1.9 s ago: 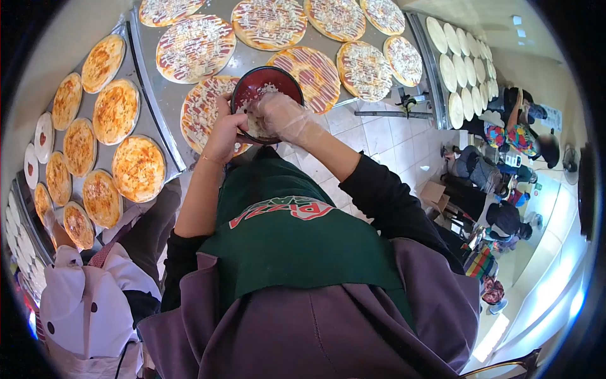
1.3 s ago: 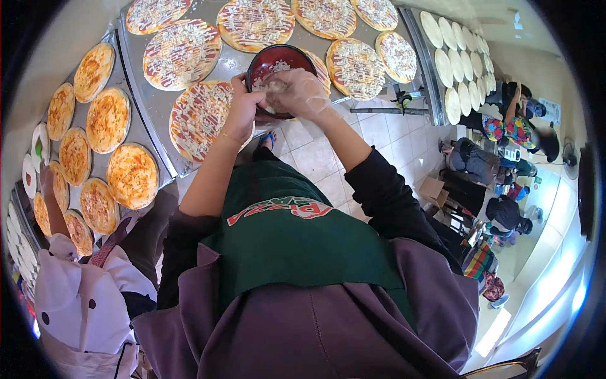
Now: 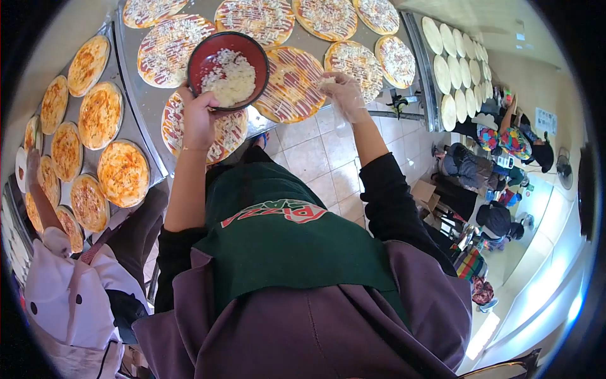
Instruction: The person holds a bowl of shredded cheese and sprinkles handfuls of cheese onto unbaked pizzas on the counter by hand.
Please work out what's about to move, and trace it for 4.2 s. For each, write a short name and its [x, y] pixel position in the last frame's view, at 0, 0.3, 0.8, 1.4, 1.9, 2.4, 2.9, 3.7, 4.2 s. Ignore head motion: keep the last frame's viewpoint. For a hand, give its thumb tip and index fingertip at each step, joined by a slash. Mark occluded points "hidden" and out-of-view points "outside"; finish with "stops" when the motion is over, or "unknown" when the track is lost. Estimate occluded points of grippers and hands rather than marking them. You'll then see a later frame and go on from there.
red and black bowl of shredded cheese: [228, 71] [195, 86] [183, 104] [182, 114] [181, 117] [179, 120] [181, 121] [229, 96] [270, 88]
left hand: [215, 98]/[201, 78] [180, 120]/[167, 98] [165, 140]/[169, 132] [166, 150]/[170, 135] [169, 158]/[155, 133] [166, 159]/[153, 133] [171, 159]/[156, 131] [216, 119]/[200, 95] [251, 106]/[237, 80]
right hand: [323, 83]/[321, 77] [319, 68]/[319, 63] [293, 53]/[293, 45] [280, 63]/[275, 60] [273, 80]/[269, 76] [269, 85]/[269, 82] [276, 101]/[266, 94] [285, 82]/[281, 76] [255, 112]/[251, 92]

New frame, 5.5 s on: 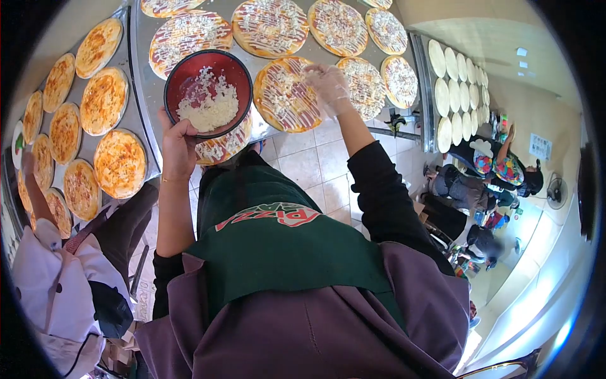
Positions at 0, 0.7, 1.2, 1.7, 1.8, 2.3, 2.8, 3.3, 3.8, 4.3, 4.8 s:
red and black bowl of shredded cheese: [208, 93] [206, 95] [214, 95] [213, 97] [213, 97] [219, 98] [219, 98] [218, 101] [254, 150] [267, 172] [283, 145]
left hand: [192, 127]/[178, 99] [189, 129]/[177, 101] [197, 127]/[186, 100] [196, 131]/[184, 105] [197, 131]/[187, 105] [201, 131]/[190, 102] [199, 130]/[189, 99] [197, 132]/[189, 101] [226, 170]/[224, 130] [249, 185]/[242, 151] [266, 167]/[252, 135]
right hand: [306, 75]/[309, 74] [317, 86]/[317, 84] [323, 79]/[324, 76] [322, 81]/[322, 81] [327, 83]/[326, 82] [332, 78]/[332, 72] [334, 97]/[332, 94] [335, 96]/[333, 92] [320, 92]/[317, 86] [312, 86]/[314, 79] [321, 102]/[313, 96]

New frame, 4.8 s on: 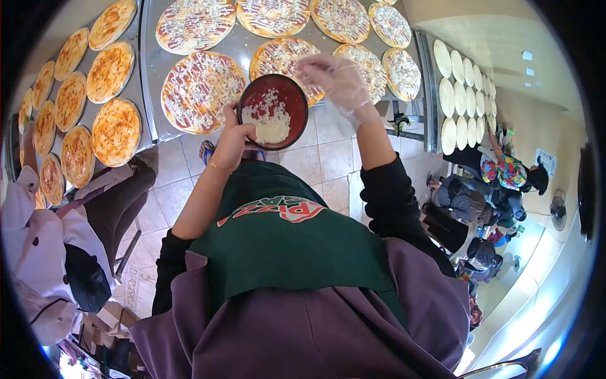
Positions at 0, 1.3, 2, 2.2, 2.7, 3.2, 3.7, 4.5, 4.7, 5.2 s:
red and black bowl of shredded cheese: [273, 112] [300, 87] [286, 145] [284, 137] [286, 137] [289, 137] [299, 135] [306, 132] stops
left hand: [253, 131]/[243, 101] [292, 108]/[269, 88] [274, 157]/[262, 136] [274, 149]/[260, 132] [275, 149]/[263, 135] [277, 148]/[268, 134] [286, 144]/[283, 134] [292, 143]/[297, 134] [292, 142]/[298, 134] [290, 143]/[291, 133]
right hand: [310, 63]/[303, 58] [310, 82]/[304, 77] [313, 73]/[306, 67] [303, 88]/[299, 82] [289, 93]/[283, 88] [300, 95]/[290, 95] [312, 92]/[300, 91] [319, 90]/[318, 85] [318, 94]/[320, 88] [314, 82]/[312, 78]

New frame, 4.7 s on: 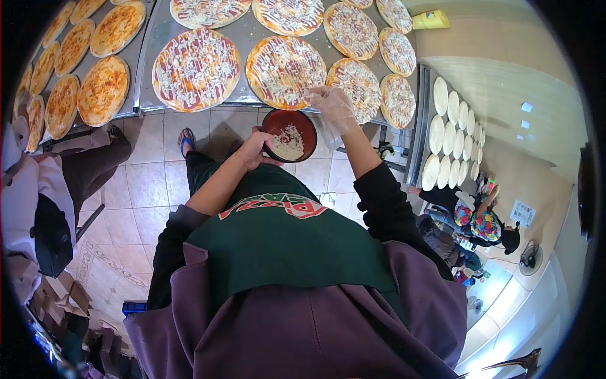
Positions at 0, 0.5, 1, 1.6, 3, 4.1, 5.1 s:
red and black bowl of shredded cheese: [288, 135] [285, 136] [277, 134] [269, 134] stops
left hand: [271, 142]/[279, 135] [269, 142]/[272, 133] [259, 141]/[269, 136] [253, 143]/[252, 132] [258, 145]/[253, 129] [257, 142]/[253, 127] [254, 143]/[248, 127]
right hand: [309, 98]/[312, 93] [308, 85]/[307, 81] [296, 77]/[297, 72] [295, 78]/[291, 72] [260, 148]/[265, 143] [308, 71]/[305, 68] [286, 60]/[286, 57]

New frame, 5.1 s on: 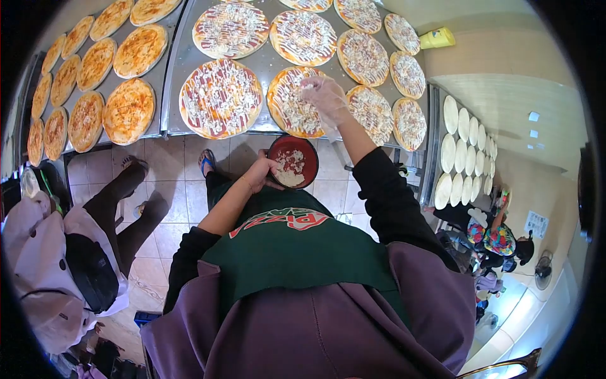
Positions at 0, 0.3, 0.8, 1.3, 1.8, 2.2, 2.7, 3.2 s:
left hand: [276, 169]/[270, 153] [276, 167]/[272, 154] [275, 171]/[258, 151] [273, 171]/[257, 152] [276, 170]/[271, 154] [280, 171]/[273, 155] [280, 171]/[275, 155] [284, 171]/[278, 155]
right hand: [304, 92]/[304, 89] [301, 76]/[299, 73] [289, 92]/[289, 88] [289, 97]/[292, 95] [343, 95]/[340, 93] [326, 75]/[324, 72] [334, 81]/[333, 77] [341, 112]/[338, 105]

